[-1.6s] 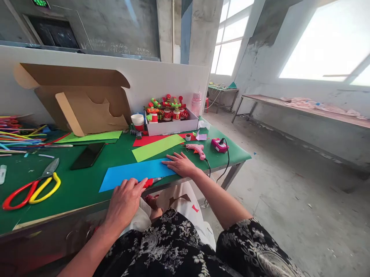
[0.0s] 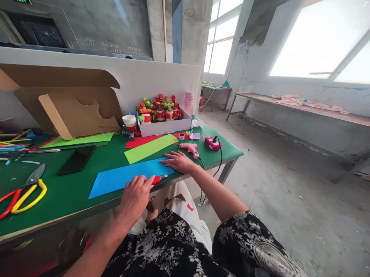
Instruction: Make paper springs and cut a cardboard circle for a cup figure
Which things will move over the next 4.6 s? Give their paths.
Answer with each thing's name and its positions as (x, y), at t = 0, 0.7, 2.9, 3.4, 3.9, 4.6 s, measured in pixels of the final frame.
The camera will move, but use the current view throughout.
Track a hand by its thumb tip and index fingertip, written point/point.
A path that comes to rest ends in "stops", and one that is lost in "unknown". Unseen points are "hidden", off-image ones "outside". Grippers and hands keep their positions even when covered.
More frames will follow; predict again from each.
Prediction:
red utility knife: (156, 180) (77, 183) outside stops
left hand: (149, 184)/(153, 177) (74, 184)/(77, 179) (47, 185)/(52, 180) (48, 185)/(54, 181) (60, 185)/(69, 184) (101, 187)/(106, 191)

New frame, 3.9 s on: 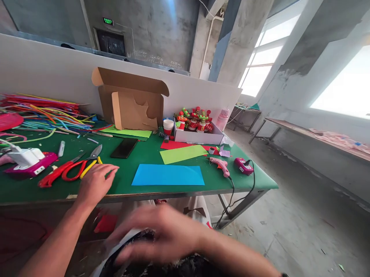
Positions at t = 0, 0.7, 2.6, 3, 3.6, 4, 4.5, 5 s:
blue paper strip: (168, 175) (170, 174) hidden (96, 154) (173, 183) stops
left hand: (116, 168)/(119, 168) (142, 180)/(143, 184) unknown
right hand: (119, 261)/(112, 243) (186, 182)/(183, 186) (195, 153)/(192, 146) (177, 174)/(177, 153) (167, 195)/(162, 187) (170, 194)/(161, 186) stops

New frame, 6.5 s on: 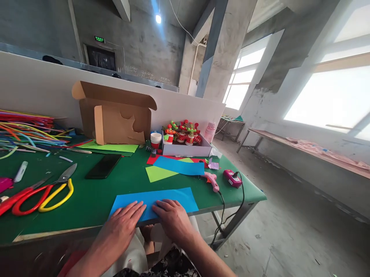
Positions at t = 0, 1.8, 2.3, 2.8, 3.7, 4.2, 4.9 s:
blue paper strip: (155, 203) (157, 193) (153, 193) (156, 192) (155, 186) stops
right hand: (156, 218)/(150, 208) (188, 200)/(177, 192) (190, 198)/(178, 195) (187, 187)/(183, 192) (185, 183)/(191, 194) (186, 183)/(190, 191) (186, 183)/(189, 190)

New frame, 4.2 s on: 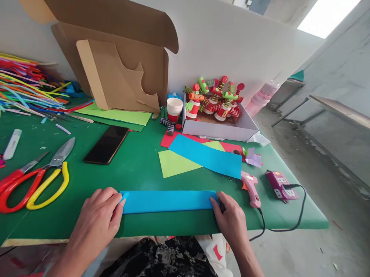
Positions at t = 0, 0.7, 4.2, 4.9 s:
left hand: (122, 198)/(121, 209) (123, 197)/(118, 210) (131, 201)/(169, 207) (139, 206)/(164, 208)
right hand: (214, 196)/(217, 208) (214, 196)/(216, 206) (215, 196)/(211, 199) (189, 226)/(190, 197)

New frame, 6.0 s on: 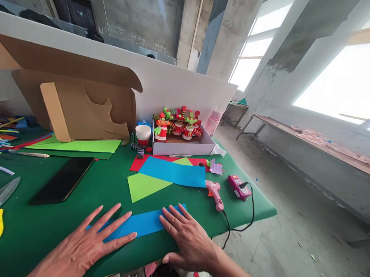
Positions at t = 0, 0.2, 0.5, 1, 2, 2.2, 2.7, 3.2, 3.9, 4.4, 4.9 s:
blue paper strip: (140, 224) (141, 224) (142, 225) (131, 227) (131, 227) (133, 227) (133, 227) (134, 226) (131, 227) stops
left hand: (109, 239)/(139, 234) (114, 240)/(139, 235) (114, 239)/(140, 236) (140, 235)/(151, 211) (155, 247)/(145, 209) (146, 256)/(138, 216) (114, 267)/(106, 223) unknown
right hand: (160, 269)/(157, 217) (168, 265)/(166, 214) (142, 239)/(148, 201) (140, 221)/(140, 195) (138, 220)/(140, 195) (140, 220)/(141, 195) (133, 224)/(140, 195) stops

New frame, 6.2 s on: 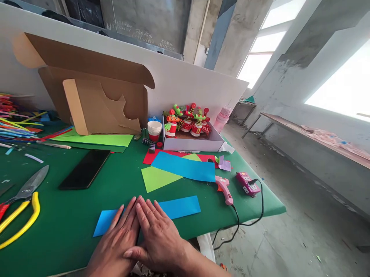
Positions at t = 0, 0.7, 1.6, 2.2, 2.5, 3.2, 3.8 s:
blue paper strip: (149, 214) (146, 213) (152, 210) (152, 210) (146, 212) (145, 215) (145, 221)
left hand: (143, 233)/(147, 205) (121, 250)/(115, 208) (60, 228)/(68, 217) (107, 216)/(107, 197) (107, 220)/(114, 199) (103, 225)/(115, 204) (106, 232)/(105, 205)
right hand: (122, 256)/(135, 205) (178, 229)/(182, 197) (145, 246)/(139, 220) (162, 220)/(158, 199) (168, 216)/(173, 187) (171, 217)/(171, 191) (188, 220)/(171, 211)

